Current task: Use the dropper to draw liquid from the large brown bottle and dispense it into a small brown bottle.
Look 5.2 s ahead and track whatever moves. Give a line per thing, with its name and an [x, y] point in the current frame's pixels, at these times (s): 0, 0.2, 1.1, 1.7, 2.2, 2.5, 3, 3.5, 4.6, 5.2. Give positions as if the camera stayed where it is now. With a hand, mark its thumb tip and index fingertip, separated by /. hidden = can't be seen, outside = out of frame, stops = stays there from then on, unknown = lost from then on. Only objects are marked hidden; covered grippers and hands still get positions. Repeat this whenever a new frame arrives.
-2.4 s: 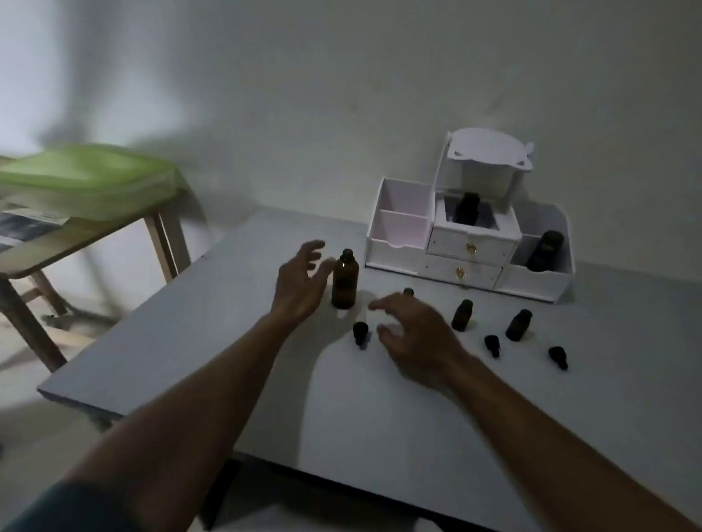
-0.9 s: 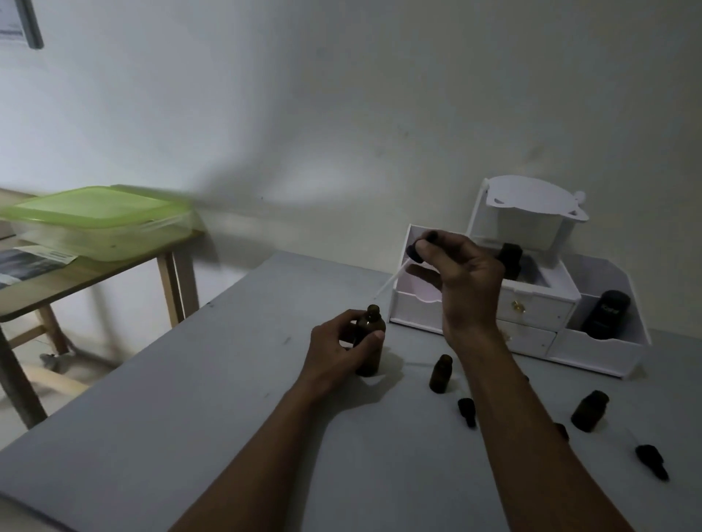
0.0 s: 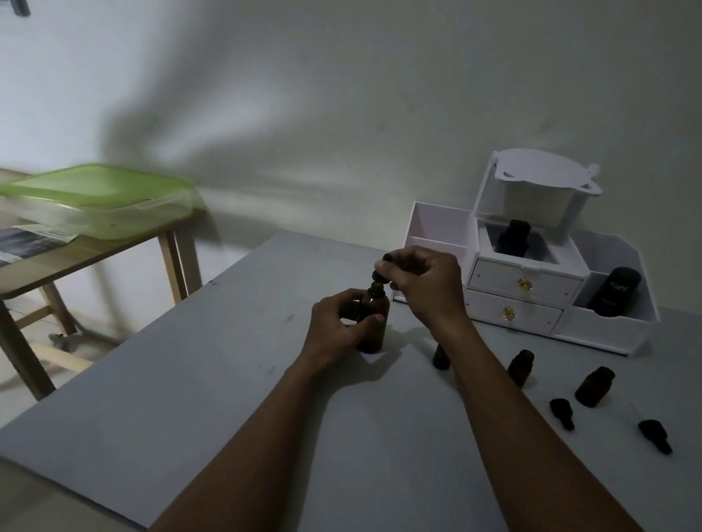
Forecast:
large glass dropper with black cap: [381, 275] [377, 289] [380, 287] [417, 208] [500, 259] [488, 275] [480, 282] [481, 284] [420, 230] [378, 287]
left hand: [381, 312]/[379, 296] [381, 312]/[379, 294] [371, 328]/[373, 300] [371, 299]/[358, 268] [465, 348]/[444, 308] [462, 360]/[447, 325] [449, 361]/[451, 334] [450, 361]/[451, 334] [376, 327]/[374, 301] [370, 328]/[372, 298]
right hand: [381, 262]/[383, 259] [377, 272]/[379, 270] [382, 272]/[382, 268] [422, 196]/[425, 193] [502, 246]/[506, 236] [490, 262]/[490, 257] [481, 268]/[480, 262] [482, 268]/[481, 265] [424, 214]/[423, 208] [379, 271]/[379, 263]

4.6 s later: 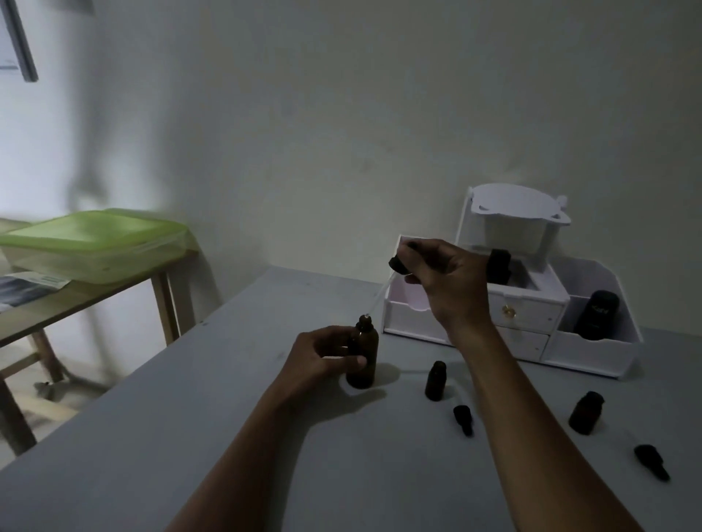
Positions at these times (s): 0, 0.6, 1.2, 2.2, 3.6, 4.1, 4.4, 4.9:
large glass dropper with black cap: [399, 264] [365, 321] [364, 320] [470, 288] [456, 308] [444, 245] [404, 267] [369, 301]
left hand: [364, 362]/[361, 335] [358, 363]/[359, 332] [356, 363]/[358, 335] [447, 388]/[435, 346] [435, 389]/[432, 357] [340, 311]/[340, 307] [349, 348]/[352, 331] [359, 363]/[359, 332]
right hand: [402, 250]/[401, 244] [365, 306]/[364, 297] [364, 302]/[363, 299] [467, 271]/[467, 269] [451, 293]/[451, 291] [451, 230]/[454, 225] [407, 252]/[410, 247] [369, 289]/[366, 282]

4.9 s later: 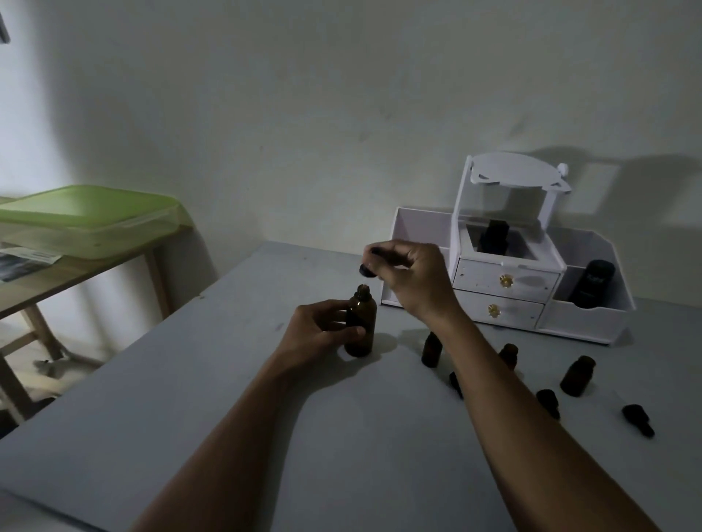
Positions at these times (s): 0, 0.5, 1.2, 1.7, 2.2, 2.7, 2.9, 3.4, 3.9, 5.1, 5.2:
large glass dropper with black cap: [369, 270] [363, 291] [367, 274] [456, 198] [465, 267] [457, 275] [456, 278] [453, 282] [464, 239] [380, 252] [369, 271]
left hand: [359, 332]/[359, 302] [360, 330]/[358, 303] [357, 333]/[359, 303] [410, 310]/[407, 300] [445, 357]/[427, 321] [438, 357]/[434, 333] [438, 356]/[434, 332] [436, 355]/[433, 332] [422, 336]/[415, 312] [360, 332]/[358, 300] [361, 331]/[359, 299]
right hand: [368, 258]/[365, 252] [360, 274]/[359, 272] [366, 258]/[366, 256] [464, 178]/[462, 174] [463, 251]/[462, 248] [457, 260]/[455, 257] [454, 263]/[452, 263] [450, 266]/[449, 269] [468, 224]/[470, 214] [381, 238]/[382, 231] [366, 256]/[368, 249]

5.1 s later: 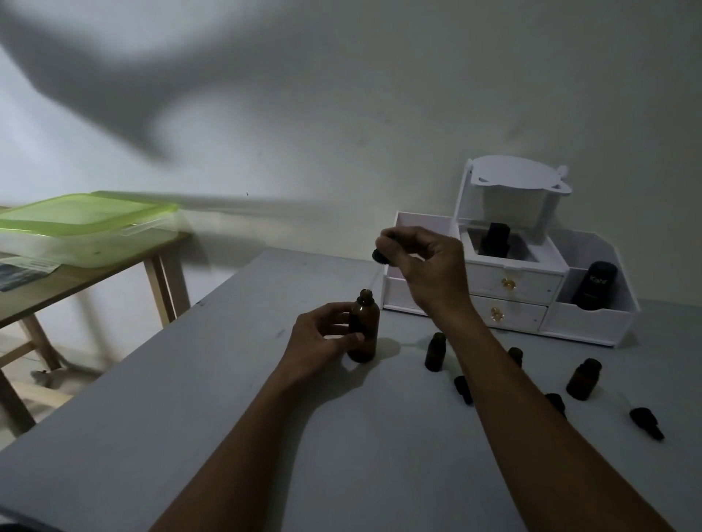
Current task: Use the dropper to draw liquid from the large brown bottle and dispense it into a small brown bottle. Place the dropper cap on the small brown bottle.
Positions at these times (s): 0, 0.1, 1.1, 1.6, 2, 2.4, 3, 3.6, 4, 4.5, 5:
large glass dropper with black cap: [381, 256] [370, 275] [366, 293] stops
small black dropper cap: [462, 386] [462, 386] [462, 387] [469, 331] [445, 321] [442, 331] stops
left hand: [362, 337]/[360, 304] [362, 336]/[360, 304] [429, 348]/[425, 316] [442, 360]/[438, 332] [441, 359]/[440, 333] [442, 358]/[447, 342] [444, 357]/[444, 336] [443, 358]/[444, 338] [447, 360]/[448, 338] [343, 299]/[343, 290] [363, 336]/[358, 307]
right hand: [382, 242]/[382, 235] [367, 260]/[369, 253] [465, 393]/[440, 378] [470, 332]/[469, 318] [445, 317]/[445, 306] [432, 326]/[444, 304] [445, 331]/[446, 313] [443, 330]/[442, 307] [439, 331]/[441, 311] [423, 278]/[422, 263] [358, 284]/[365, 272]

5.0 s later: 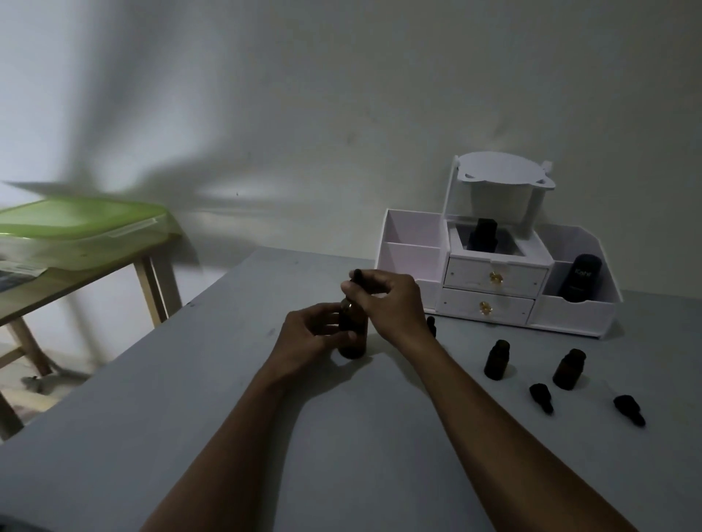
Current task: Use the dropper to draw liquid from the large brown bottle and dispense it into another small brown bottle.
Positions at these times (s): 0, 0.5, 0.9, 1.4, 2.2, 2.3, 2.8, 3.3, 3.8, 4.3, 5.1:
large glass dropper with black cap: [356, 286] [353, 290] [354, 287] [470, 168] [545, 289] [545, 291] [533, 292] [537, 288] [473, 218] [391, 241] [354, 292]
left hand: [354, 333]/[349, 305] [353, 332]/[345, 305] [355, 333]/[347, 307] [383, 304]/[367, 289] [513, 368]/[488, 333] [511, 366]/[492, 336] [506, 366]/[495, 341] [508, 365]/[492, 335] [351, 268]/[344, 258] [351, 331]/[355, 306] [352, 334]/[355, 305]
right hand: [348, 281]/[354, 269] [353, 273]/[354, 272] [350, 272]/[353, 265] [473, 150]/[476, 138] [548, 273]/[548, 265] [545, 273]/[548, 265] [532, 273]/[534, 265] [533, 270]/[539, 262] [478, 207]/[484, 194] [393, 230]/[394, 224] [349, 279]/[349, 272]

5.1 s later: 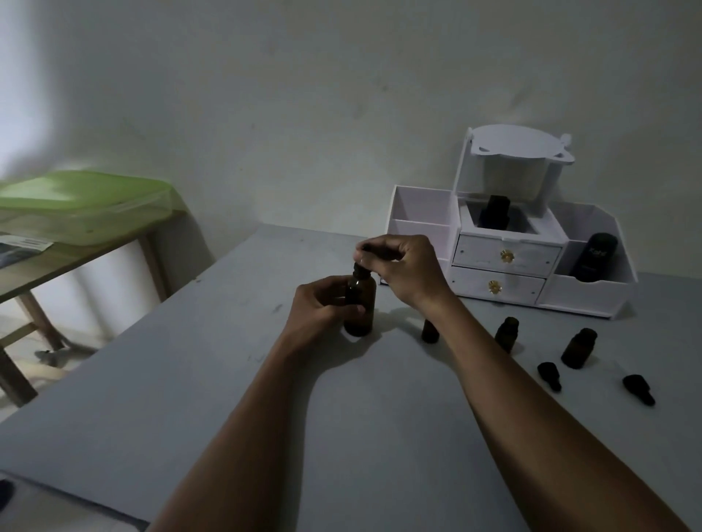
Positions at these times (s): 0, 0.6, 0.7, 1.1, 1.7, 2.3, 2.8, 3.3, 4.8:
large glass dropper with black cap: [362, 268] [361, 268] [362, 268] [380, 204] [562, 244] [552, 273] [551, 275] [568, 258] [360, 251]
left hand: [360, 310]/[363, 281] [359, 310]/[362, 282] [360, 311]/[362, 283] [363, 285]/[348, 261] [523, 340]/[499, 309] [515, 344]/[508, 317] [515, 343]/[508, 318] [521, 345]/[499, 306] [362, 310]/[363, 280]
right hand: [358, 254]/[357, 247] [358, 251]/[357, 252] [357, 251]/[358, 252] [380, 188]/[380, 185] [565, 222]/[570, 216] [553, 254]/[559, 245] [550, 256]/[557, 252] [576, 238]/[580, 232] [356, 238]/[355, 235]

